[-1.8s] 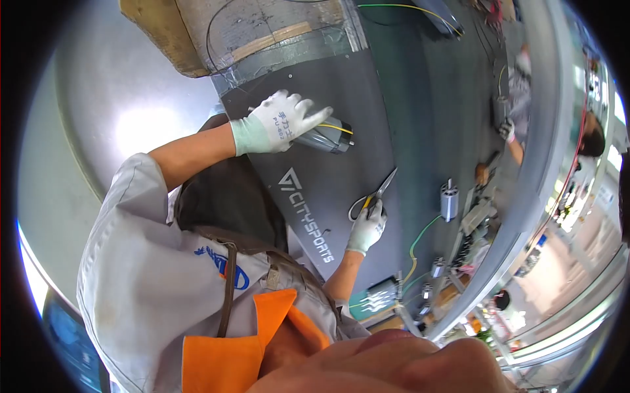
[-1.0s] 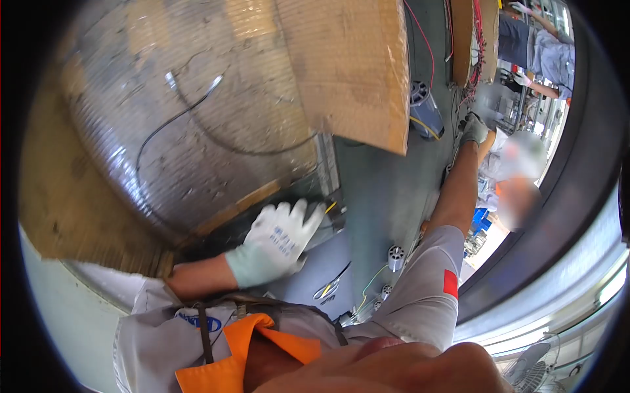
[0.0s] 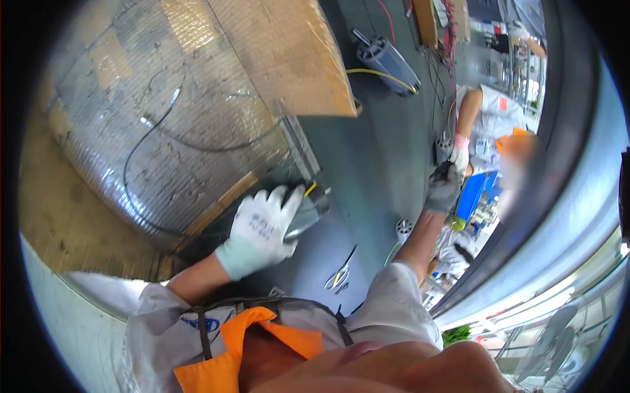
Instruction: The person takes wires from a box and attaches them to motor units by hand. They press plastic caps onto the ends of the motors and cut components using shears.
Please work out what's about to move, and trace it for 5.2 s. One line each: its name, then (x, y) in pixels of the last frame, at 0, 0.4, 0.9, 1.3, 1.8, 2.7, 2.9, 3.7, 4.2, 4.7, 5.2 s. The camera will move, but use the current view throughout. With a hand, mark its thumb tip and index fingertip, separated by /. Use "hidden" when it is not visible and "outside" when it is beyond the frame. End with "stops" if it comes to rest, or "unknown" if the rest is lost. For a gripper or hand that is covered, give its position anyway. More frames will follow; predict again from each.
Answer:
gray cylindrical motor with yellow wire: (300, 211) (301, 216) (288, 225) stops
red wire: hidden (363, 207) (333, 263) (325, 246) (313, 227) hidden hidden (360, 343) (325, 326) (312, 359) outside
left hand: (290, 242)/(299, 189) (298, 253)/(307, 219) (311, 280)/(312, 278) (301, 285)/(303, 284) (313, 304)/(303, 298) (336, 340)/(332, 335) (347, 353)/(340, 342) (364, 365)/(360, 356) unknown
right hand: (454, 166)/(451, 163) (359, 285)/(354, 281) (322, 299)/(317, 294) (353, 259)/(353, 250) (374, 161)/(379, 157) (344, 337)/(350, 333) (343, 345)/(353, 344) (350, 334)/(357, 329) (353, 302)/(356, 297) (363, 337)/(371, 338) (357, 356)/(360, 347)

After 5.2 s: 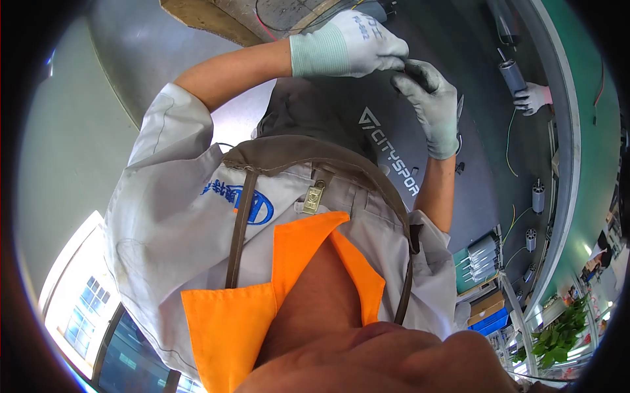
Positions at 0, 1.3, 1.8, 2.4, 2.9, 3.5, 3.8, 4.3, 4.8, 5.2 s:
gray cylindrical motor with yellow wire: (368, 12) (368, 12) (376, 48) (378, 65) (374, 66) (374, 69) (373, 67) (371, 66) stops
red wire: (271, 32) (311, 77) (279, 35) (288, 36) (288, 53) (292, 68) (293, 69) (294, 70) (296, 71) (298, 67)
left hand: (394, 67)/(394, 53) (331, 10)/(328, 11) (371, 53)/(367, 49) (388, 60)/(386, 56) (391, 60)/(391, 56) (391, 55)/(392, 52) (389, 56)/(392, 51) (386, 60)/(389, 57) (387, 68)/(389, 64) (387, 68)/(386, 64)
right hand: (398, 75)/(402, 65) (388, 3)/outside (394, 65)/(405, 58) (388, 77)/(402, 64) (400, 62)/(403, 53) (402, 62)/(402, 58) (401, 71)/(401, 64) (401, 70)/(402, 62) (406, 73)/(408, 67) (402, 69)/(403, 66)

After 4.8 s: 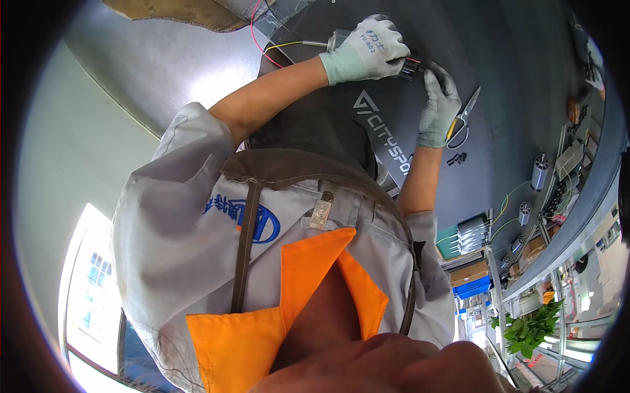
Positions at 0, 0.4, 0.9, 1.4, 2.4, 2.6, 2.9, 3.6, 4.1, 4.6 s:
gray cylindrical motor with yellow wire: (376, 57) (374, 54) (375, 53) (376, 53) (376, 57) (379, 59) (384, 62) (394, 65) (394, 74) (382, 60)
red wire: (276, 64) (277, 59) (275, 53) (275, 41) (262, 14) hidden hidden hidden hidden (340, 72)
left hand: (399, 62)/(403, 55) (400, 62)/(398, 55) (399, 60)/(408, 56) (401, 61)/(410, 58) (396, 75)/(410, 74) (394, 77)/(411, 77) (394, 76)/(412, 78) (391, 74)/(407, 79) (387, 84)/(399, 85) (398, 59)/(402, 56)
right hand: (423, 71)/(428, 62) (419, 65)/(421, 61) (416, 62)/(421, 61) (418, 63)/(420, 62) (409, 79)/(430, 74) (409, 82)/(431, 78) (409, 79)/(430, 75) (408, 82)/(428, 76) (410, 87)/(424, 79) (420, 59)/(422, 54)

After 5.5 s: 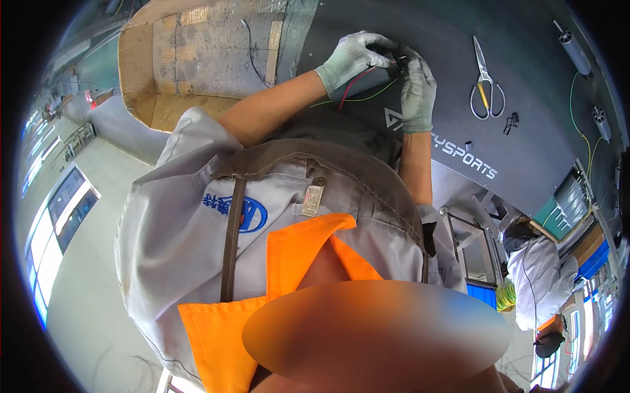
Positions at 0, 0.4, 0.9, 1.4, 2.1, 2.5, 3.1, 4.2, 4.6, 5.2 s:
left hand: (388, 63)/(391, 47) (389, 64)/(391, 48) (382, 63)/(386, 49) (380, 57)/(380, 51) (381, 61)/(383, 55) (381, 60)/(384, 53) (372, 65)/(388, 55) (378, 69)/(389, 64) (377, 72)/(382, 61) (389, 58)/(387, 38)
right hand: (408, 59)/(405, 49) (397, 63)/(397, 53) (395, 57)/(395, 52) (393, 61)/(393, 52) (388, 62)/(393, 54) (390, 56)/(408, 45) (392, 60)/(404, 47) (421, 75)/(411, 60) (396, 51)/(399, 47) (396, 52)/(396, 47)

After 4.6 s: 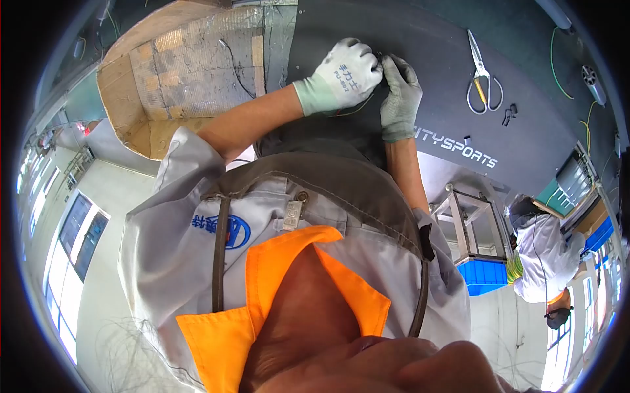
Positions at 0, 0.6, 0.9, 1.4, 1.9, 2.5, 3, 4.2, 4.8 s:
gray cylindrical motor with yellow wire: (360, 81) (356, 77) (356, 86) (355, 93) (357, 94) (368, 94) (365, 95) (366, 92) (371, 90)
red wire: hidden (339, 104) (341, 101) (344, 108) (344, 112) (343, 120) stops
small black plastic cap: (467, 139) (467, 139) (467, 139) (467, 139) (472, 139) (409, 86) (411, 91) (393, 73) (398, 65)
left hand: (369, 84)/(374, 72) (380, 68)/(376, 45) (379, 70)/(381, 54) (382, 68)/(388, 56) (385, 74)/(388, 58) (384, 80)/(386, 60) (386, 82)/(385, 60) (386, 81)/(378, 55) (385, 78)/(377, 53)
right hand: (387, 61)/(389, 54) (387, 60)/(387, 54) (390, 62)/(389, 55) (452, 124)/(455, 116) (463, 139)/(472, 134) (414, 83)/(409, 76) (412, 90)/(413, 80) (398, 77)/(392, 67) (393, 74)/(390, 66)

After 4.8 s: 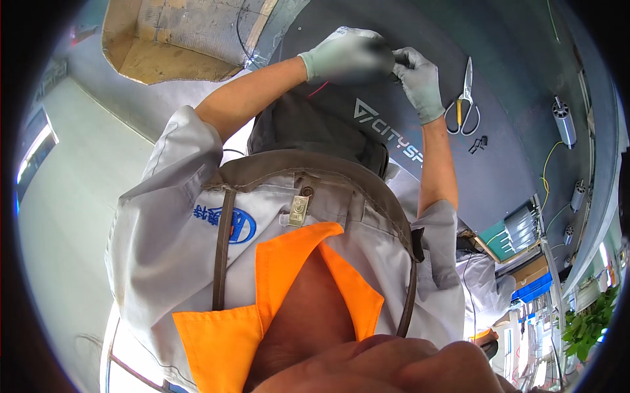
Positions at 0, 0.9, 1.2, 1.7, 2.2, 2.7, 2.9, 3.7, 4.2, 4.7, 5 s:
gray cylindrical motor with yellow wire: (360, 71) (354, 67) (350, 64) (350, 66) (343, 69) (344, 68) (343, 68) (342, 70) (334, 73) stops
red wire: (318, 89) (316, 88) (317, 87) (319, 89) hidden hidden hidden hidden (353, 69) (358, 69) (359, 68)
small black plastic cap: (397, 58) (386, 52) (383, 53) (379, 57) (367, 64) (366, 57) (366, 59) (366, 64) (366, 66) (367, 68) hidden
left hand: (380, 64)/(381, 41) (376, 55)/(378, 37) (372, 61)/(377, 42) (365, 63)/(376, 43) (359, 68)/(368, 46) (358, 66)/(367, 45) (357, 65)/(365, 43) (357, 69)/(367, 48) (331, 85)/(351, 58) (333, 88)/(352, 64) (326, 92)/(349, 63)
right hand: (388, 63)/(389, 56) (380, 55)/(388, 65) (375, 61)/(384, 68) (376, 61)/(385, 72) (368, 68)/(378, 76) (371, 69)/(380, 75) (368, 64)/(375, 72) (367, 71)/(371, 78) (368, 70)/(373, 78) (375, 76)/(385, 77) (446, 115)/(464, 108)

